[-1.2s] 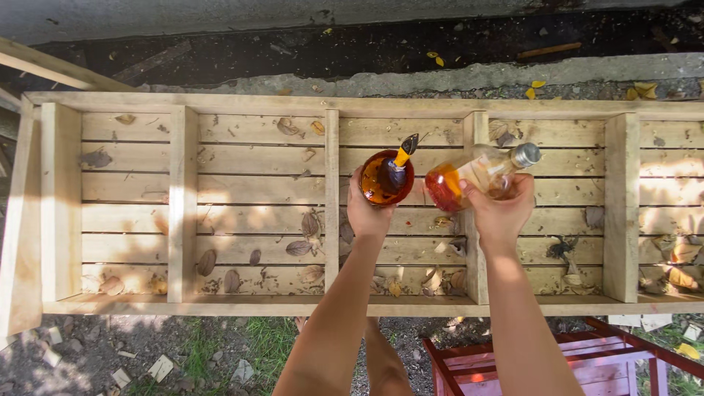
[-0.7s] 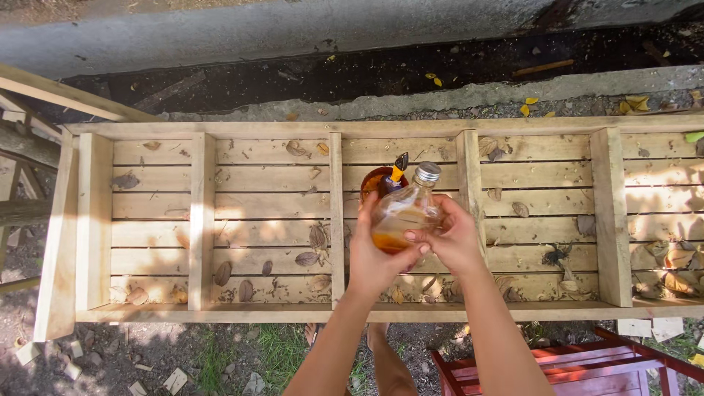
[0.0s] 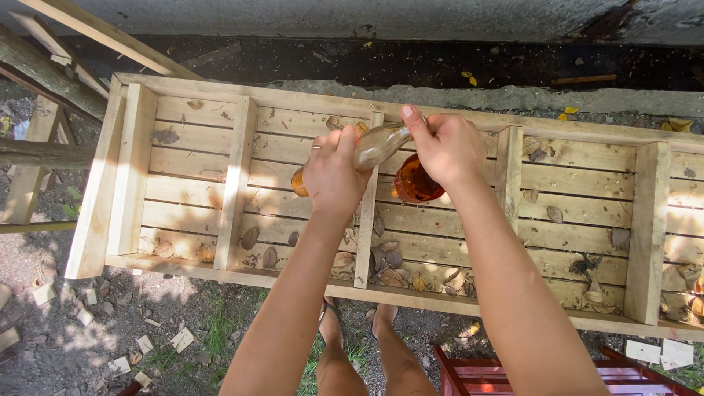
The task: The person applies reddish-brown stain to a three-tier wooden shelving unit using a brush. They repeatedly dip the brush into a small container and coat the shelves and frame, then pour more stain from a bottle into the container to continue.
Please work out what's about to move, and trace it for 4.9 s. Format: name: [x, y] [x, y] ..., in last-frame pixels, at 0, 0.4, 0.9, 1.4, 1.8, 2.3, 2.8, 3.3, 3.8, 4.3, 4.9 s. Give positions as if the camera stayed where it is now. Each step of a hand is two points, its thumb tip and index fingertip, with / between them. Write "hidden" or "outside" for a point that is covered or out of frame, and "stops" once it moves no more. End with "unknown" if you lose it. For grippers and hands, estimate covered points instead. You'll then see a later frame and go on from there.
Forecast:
clear glass stain bottle: [352, 157] [367, 192] [354, 194] [335, 192] [336, 188] [339, 190] [342, 191] [370, 195] [382, 197] [368, 209] [383, 210]
silver screw cap: [419, 124] [408, 165] [440, 166] [475, 187] [466, 191] [461, 191] [461, 194] [464, 189] [451, 153] [460, 173] [443, 191]
left hand: [370, 166]/[356, 140] [382, 218]/[364, 183] [364, 219]/[354, 184] [352, 187]/[361, 170] [352, 185]/[359, 175] [357, 189]/[364, 173] [360, 191]/[366, 177] [382, 213]/[377, 184] [395, 214]/[386, 178] [385, 224]/[368, 180] [388, 232]/[382, 185]
right hand: [410, 108]/[425, 149] [398, 173]/[412, 163] [441, 178]/[436, 152] [468, 203]/[474, 174] [459, 206]/[465, 178] [453, 206]/[460, 177] [454, 207]/[460, 182] [458, 201]/[465, 178] [449, 167]/[453, 141] [456, 185]/[461, 163] [448, 200]/[440, 178]

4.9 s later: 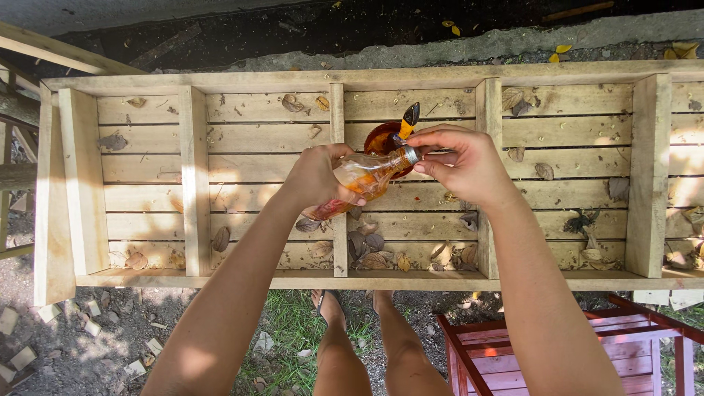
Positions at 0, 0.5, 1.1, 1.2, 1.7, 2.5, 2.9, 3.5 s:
small red stain container: [388, 146] [388, 146] [388, 146] [388, 146] [388, 146] [403, 151] [364, 154] outside
brush with yellow and black handle: [406, 129] [406, 129] [406, 129] [406, 129] [406, 129] [407, 122] [367, 119] outside
clear glass stain bottle: [354, 185] [349, 206] [448, 181] [447, 183] [436, 189] [440, 192] [440, 182] hidden
silver screw cap: [411, 155] [414, 180] [480, 177] [471, 182] [459, 185] [462, 193] [462, 182] hidden
left hand: [361, 208]/[351, 156] [360, 225]/[367, 183] [452, 197]/[439, 166] [453, 199]/[438, 169] [425, 214]/[404, 184] [423, 176]/[383, 142] [399, 173]/[343, 137] [120, 311]/outside
right hand: [419, 164]/[407, 142] [421, 187]/[408, 168] [457, 178]/[492, 180] [459, 195]/[471, 173] [447, 207]/[461, 180] [453, 204]/[462, 184] [451, 194]/[459, 164] [33, 301]/[28, 282]

